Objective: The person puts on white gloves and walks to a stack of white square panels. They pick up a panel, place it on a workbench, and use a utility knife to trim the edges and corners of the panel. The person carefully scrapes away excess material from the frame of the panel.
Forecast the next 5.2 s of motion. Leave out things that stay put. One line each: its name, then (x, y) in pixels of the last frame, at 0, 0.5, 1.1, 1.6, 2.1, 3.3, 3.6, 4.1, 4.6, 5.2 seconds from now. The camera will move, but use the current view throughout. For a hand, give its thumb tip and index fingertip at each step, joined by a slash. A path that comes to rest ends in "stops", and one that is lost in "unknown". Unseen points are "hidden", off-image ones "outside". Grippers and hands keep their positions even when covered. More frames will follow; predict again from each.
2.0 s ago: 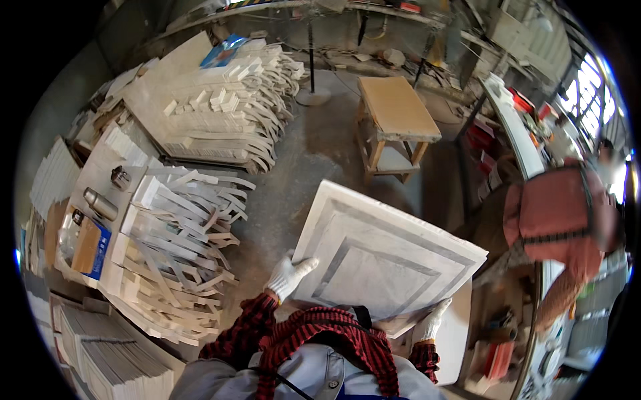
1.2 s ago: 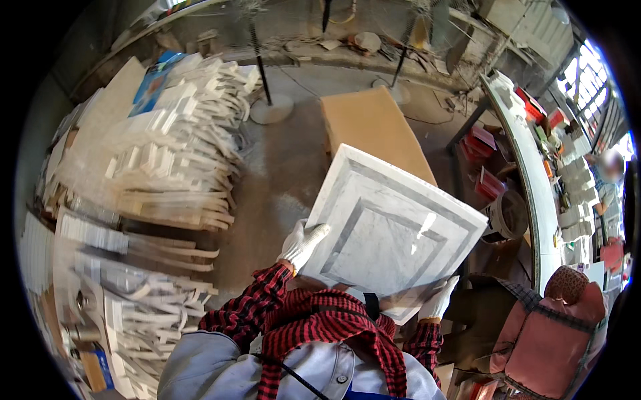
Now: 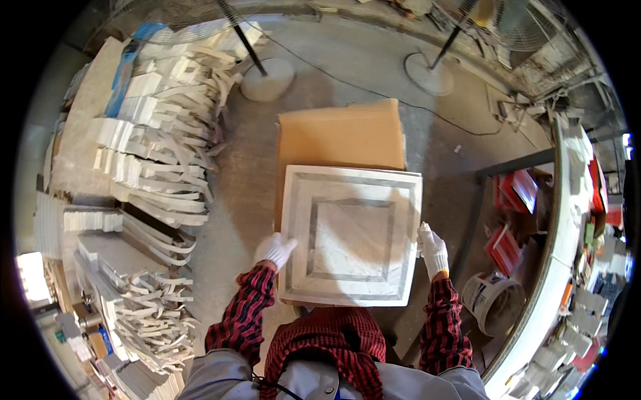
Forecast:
white marble tile with grey square inlay: (351, 238) (353, 236) (348, 235) (348, 235) (349, 239) (439, 330) (477, 345) (500, 340) (528, 296) (534, 264)
left hand: (292, 236)/(281, 238) (289, 283)/(286, 286) (281, 268)/(275, 265) (285, 261)/(276, 260) (275, 255)/(272, 252) (370, 289)/(360, 285) (445, 295)/(419, 301) (488, 294)/(461, 294) (514, 233)/(495, 238) (527, 197)/(509, 199)
right hand: (427, 231)/(420, 240) (406, 296)/(406, 296) (391, 302)/(396, 298) (395, 294)/(399, 291) (400, 287)/(393, 288) (451, 378)/(450, 368) (467, 390)/(467, 381) (481, 388)/(480, 379) (519, 352)/(516, 343) (526, 319)/(519, 315)

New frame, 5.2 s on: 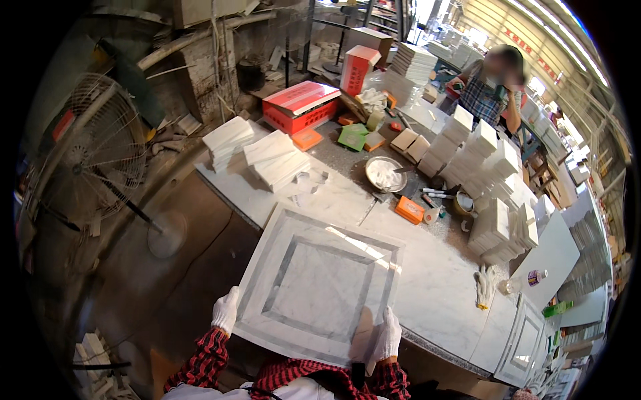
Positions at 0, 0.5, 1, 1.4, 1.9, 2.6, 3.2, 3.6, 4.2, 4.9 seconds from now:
white marble tile with grey square inlay: (320, 288) (320, 285) (323, 285) (324, 282) (322, 284) (331, 284) (329, 285) (329, 285) (337, 281) (336, 277)
left hand: (235, 287)/(238, 302) (235, 287)/(252, 292) (237, 288)/(259, 292) (241, 288)/(256, 291) (251, 302)/(257, 295) (255, 307)/(267, 309) (247, 313)/(259, 316) (249, 310)/(262, 312) (256, 298)/(253, 284) (250, 294)/(262, 286)
right hand: (388, 310)/(384, 309) (370, 362)/(375, 358) (382, 356)/(378, 355) (387, 355)/(381, 354) (387, 353)/(374, 353) (397, 354)/(390, 350) (361, 355)/(340, 359) (361, 353)/(338, 352) (365, 350)/(350, 349) (366, 348)/(359, 336)

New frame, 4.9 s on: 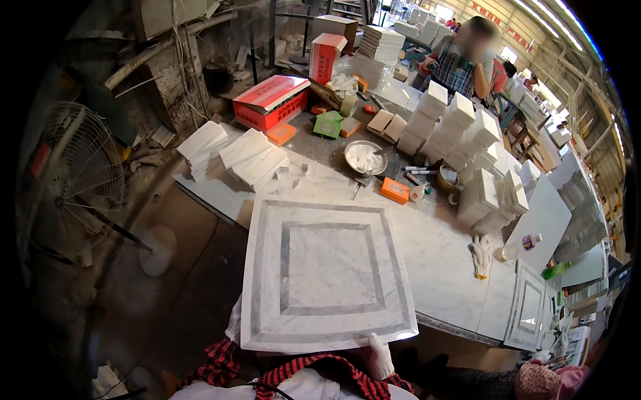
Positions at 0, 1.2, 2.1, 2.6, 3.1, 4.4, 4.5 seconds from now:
white marble tile with grey square inlay: (330, 268) (343, 274) (367, 273) (367, 281) (369, 268) (363, 277) (363, 276)
plain white backing sheet: hidden hidden (273, 345) (273, 376) outside outside outside
left hand: (248, 298)/(258, 288) (263, 307)/(270, 296) (216, 307)/(222, 286) (185, 374)/(180, 351) outside outside outside
right hand: (372, 335)/(363, 324) (388, 328)/(379, 321) (426, 306)/(417, 306) (424, 296)/(412, 299) (416, 289)/(405, 289) (412, 307)/(402, 308) (411, 307)/(403, 309)

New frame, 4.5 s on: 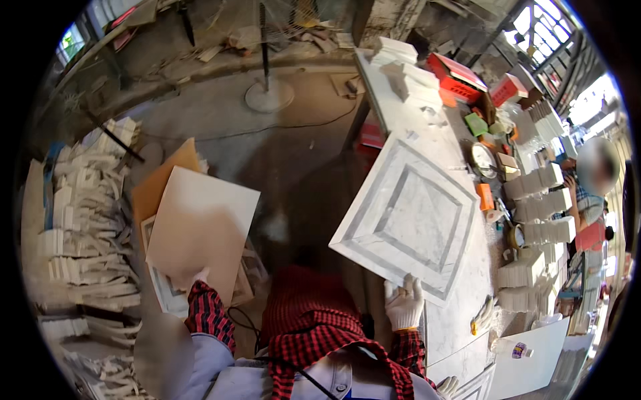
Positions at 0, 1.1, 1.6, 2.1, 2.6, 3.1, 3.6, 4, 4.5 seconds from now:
white marble tile with grey square inlay: (416, 217) (425, 242) (431, 244) (434, 246) (428, 244) (414, 258) (408, 257) (417, 251) (433, 239)
plain white backing sheet: (203, 230) (196, 217) (191, 167) (437, 101) (537, 135) (516, 120) (495, 124) (501, 145) (501, 145)
left hand: (208, 260)/(204, 270) (225, 239)/(210, 226) (176, 178)/(171, 166) (340, 105)/(345, 83) (487, 123)/(505, 129) (493, 121)/(502, 129) (472, 137)/(488, 137) (430, 145)/(434, 139) (373, 167)/(380, 182)
right hand: (418, 280)/(410, 276) (382, 304)/(369, 296) (397, 310)/(388, 309) (404, 313)/(396, 308) (404, 314)/(397, 311) (399, 326)/(389, 327) (396, 328)/(389, 326) (408, 334)/(396, 324) (398, 315)/(384, 314)

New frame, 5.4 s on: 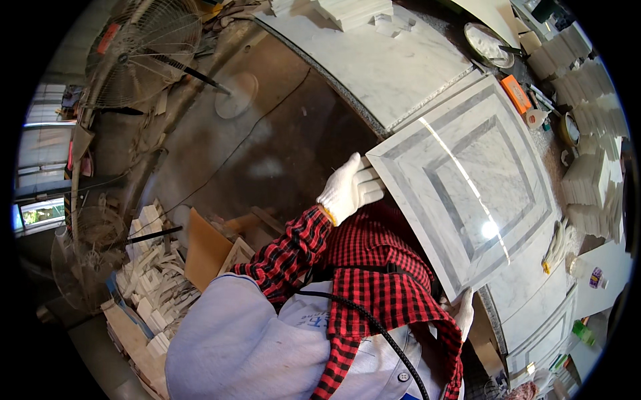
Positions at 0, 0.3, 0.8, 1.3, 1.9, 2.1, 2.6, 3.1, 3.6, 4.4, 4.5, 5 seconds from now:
white marble tile with grey square inlay: (473, 180) (477, 188) (480, 182) (476, 180) (473, 188) (463, 189) (457, 193) (455, 189) (473, 193) (475, 187) (476, 184) (486, 189)
small white glue bottle: (536, 118) (536, 118) (536, 118) (536, 118) (536, 118) (536, 118) (536, 118) (536, 118) (536, 118) (544, 124) (545, 125) (551, 134)
left hand: (356, 153)/(376, 161) (373, 162)/(384, 162) (367, 140)/(376, 139) (434, 260)/(430, 259) (422, 251)/(421, 247) (384, 232)/(377, 223) (372, 242)/(370, 226) (369, 221)/(368, 212) (386, 182)/(383, 180) (382, 190)/(389, 188) (383, 189)/(388, 187) (393, 172)/(393, 175)
right hand: (472, 289)/(454, 290) (471, 289)/(450, 294) (445, 283)/(432, 290) (538, 222)/(550, 218) (522, 233)/(538, 223) (496, 265)/(514, 258) (505, 140)/(513, 126) (508, 134)/(515, 128) (533, 186)/(540, 186) (534, 129)/(549, 134) (535, 124)/(544, 128) (556, 154)/(559, 154)

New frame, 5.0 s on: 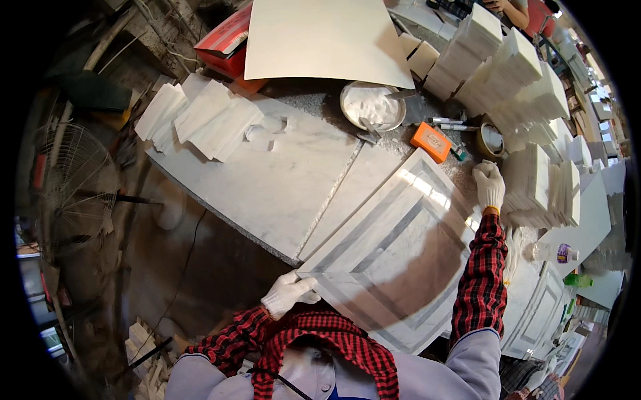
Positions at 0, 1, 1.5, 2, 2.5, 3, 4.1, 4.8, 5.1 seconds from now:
white marble tile with grey square inlay: (406, 255) (415, 274) (421, 273) (423, 283) (426, 281) (433, 263) stops
small white glue bottle: (464, 164) (482, 173) stops
thin metal knife blade: hidden (367, 128) (367, 128) (367, 128) (367, 128) (367, 128) (383, 123) (416, 180) (417, 234)
left hand: (313, 280)/(316, 278) (336, 336)/(335, 328) (353, 348)/(341, 339) (362, 352)/(339, 340) (340, 300)/(347, 282) (344, 264)/(358, 256) (347, 253)/(362, 246) (347, 252)/(356, 246) (348, 255)/(366, 237)
right hand: (478, 169)/(483, 164) (461, 207)/(464, 200) (458, 203)/(463, 195) (451, 207)/(457, 200) (445, 229)/(454, 221) (384, 128)/(408, 119) (406, 135)/(404, 136) (433, 194)/(430, 191) (431, 252)/(429, 248)

